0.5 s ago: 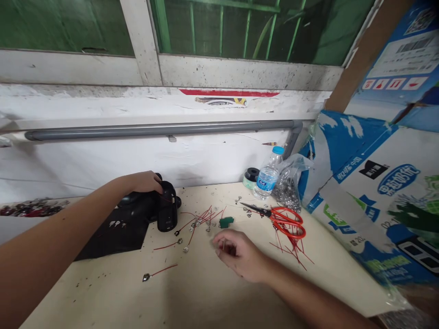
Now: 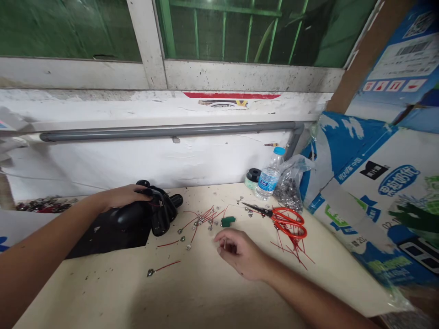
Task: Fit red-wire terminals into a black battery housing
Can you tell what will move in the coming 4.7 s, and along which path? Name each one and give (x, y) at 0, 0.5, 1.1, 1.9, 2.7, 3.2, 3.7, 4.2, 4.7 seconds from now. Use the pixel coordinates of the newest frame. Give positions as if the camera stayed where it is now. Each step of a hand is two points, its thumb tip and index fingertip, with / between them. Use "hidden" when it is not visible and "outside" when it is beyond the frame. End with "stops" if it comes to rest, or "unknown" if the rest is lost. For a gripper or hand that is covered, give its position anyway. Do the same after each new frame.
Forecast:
black battery housing: (158, 215) (159, 227) (163, 256) (162, 263) (162, 263) (162, 263) (165, 261) (223, 242) (226, 223)
black battery housing: hidden (172, 216) (177, 231) (184, 230) stops
black battery housing: (132, 215) (141, 216) (130, 238) (123, 238) (117, 242) (114, 244) stops
red wire with metal terminal: (162, 268) (162, 268) (150, 298) (141, 289) stops
left hand: (153, 195)/(154, 196) (160, 201)/(156, 188) (139, 244)/(132, 217) (112, 252)/(115, 250) unknown
right hand: (219, 250)/(216, 245) (220, 250)/(215, 244) (219, 253)/(216, 249) (218, 253)/(216, 251) (218, 253)/(216, 253) (218, 253)/(217, 254) (219, 252)/(217, 252) (230, 226)/(215, 252) (234, 218)/(219, 223)

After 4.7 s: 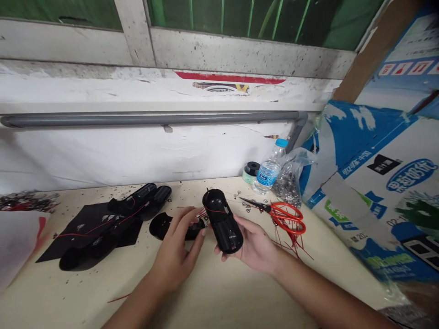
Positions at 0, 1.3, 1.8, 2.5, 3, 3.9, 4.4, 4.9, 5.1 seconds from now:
black battery housing: (223, 221) (219, 252) (232, 213) (233, 209) (235, 215) (233, 215) (233, 215) (237, 219) (237, 219)
black battery housing: (171, 227) (171, 227) (178, 225) (161, 223) stops
red wire with metal terminal: (120, 298) (120, 298) (120, 298) (120, 298) (120, 298) hidden hidden (184, 238) (196, 225)
left hand: (201, 231)/(202, 209) (181, 220)/(198, 211) (196, 236)/(203, 213) (204, 231)/(208, 212) (207, 225)/(205, 203) (179, 235)/(180, 216) unknown
right hand: (232, 215)/(215, 221) (225, 230)/(213, 261) (241, 213)/(230, 211) (238, 219)/(233, 208) (224, 227)/(244, 208) (219, 225)/(235, 207) (220, 225)/(235, 207) (223, 234)/(238, 209) (224, 235)/(238, 209)

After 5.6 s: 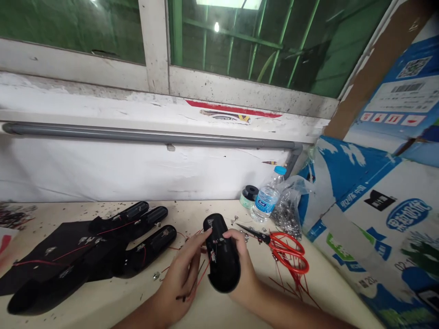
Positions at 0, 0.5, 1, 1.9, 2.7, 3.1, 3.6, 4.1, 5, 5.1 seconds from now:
black battery housing: (222, 253) (204, 264) (203, 261) (216, 274) (215, 273) (216, 275) (214, 282) (207, 285) (207, 294) (207, 294)
left hand: (203, 261)/(210, 233) (201, 237)/(201, 229) (204, 239)/(199, 225) (213, 249)/(209, 236) (210, 245)/(210, 241) (210, 244)/(210, 244) (209, 244)/(208, 247) unknown
right hand: (211, 271)/(224, 239) (216, 266)/(210, 249) (218, 262)/(209, 248) (213, 242)/(207, 234) (212, 241)/(208, 237) (212, 239)/(209, 239) (212, 244)/(211, 246) (212, 245)/(208, 249) (210, 249)/(209, 260) (210, 249)/(209, 260)

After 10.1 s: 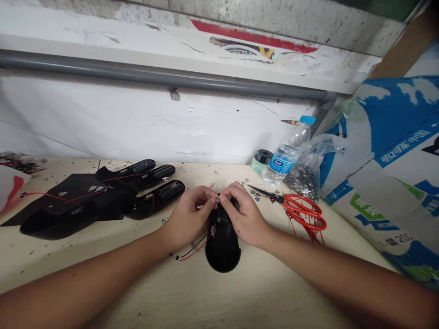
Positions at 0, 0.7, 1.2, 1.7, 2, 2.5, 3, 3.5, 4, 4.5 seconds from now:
black battery housing: (222, 237) (224, 225) (226, 217) (226, 220) stops
left hand: (220, 197)/(219, 202) (218, 192)/(217, 196) (218, 193)/(219, 192) (221, 194)/(225, 194) (223, 197)/(228, 198) (225, 200)/(225, 205) (223, 199)/(221, 204) (223, 198)/(227, 198) (221, 202)/(225, 204) unknown
right hand: (222, 195)/(219, 203) (226, 192)/(223, 190) (230, 190)/(229, 186) (229, 191)/(227, 188) (227, 192)/(225, 191) (226, 193)/(224, 193) (226, 194)/(223, 194) (227, 194)/(225, 192) (228, 194)/(226, 191) (228, 196)/(227, 188)

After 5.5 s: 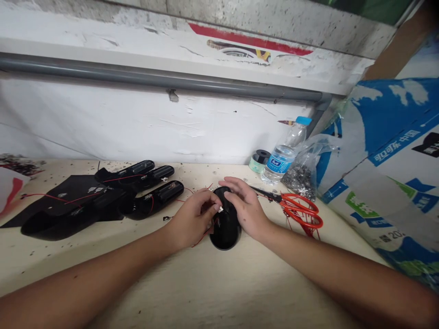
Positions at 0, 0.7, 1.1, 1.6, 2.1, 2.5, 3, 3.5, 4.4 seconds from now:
black battery housing: (225, 219) (224, 219) (225, 220) (227, 221) (225, 219) (224, 220) (224, 220) (224, 220) (221, 208)
red wire with metal terminal: (219, 208) (217, 208) (216, 211) (218, 214) (217, 213) (211, 211) (210, 210) (216, 210) (212, 208)
left hand: (220, 203)/(221, 209) (217, 206)/(219, 209) (216, 209)/(222, 213) (220, 210)/(225, 219) (220, 210)/(224, 215) (220, 209)/(224, 215) (220, 209)/(223, 216) (220, 212)/(221, 214) (215, 203)/(219, 207)
right hand: (225, 192)/(224, 181) (226, 198)/(219, 185) (226, 197)/(220, 187) (226, 197)/(220, 189) (226, 196)/(221, 189) (226, 200)/(220, 189) (226, 200)/(222, 187) (228, 195)/(228, 187) (225, 190)/(218, 176)

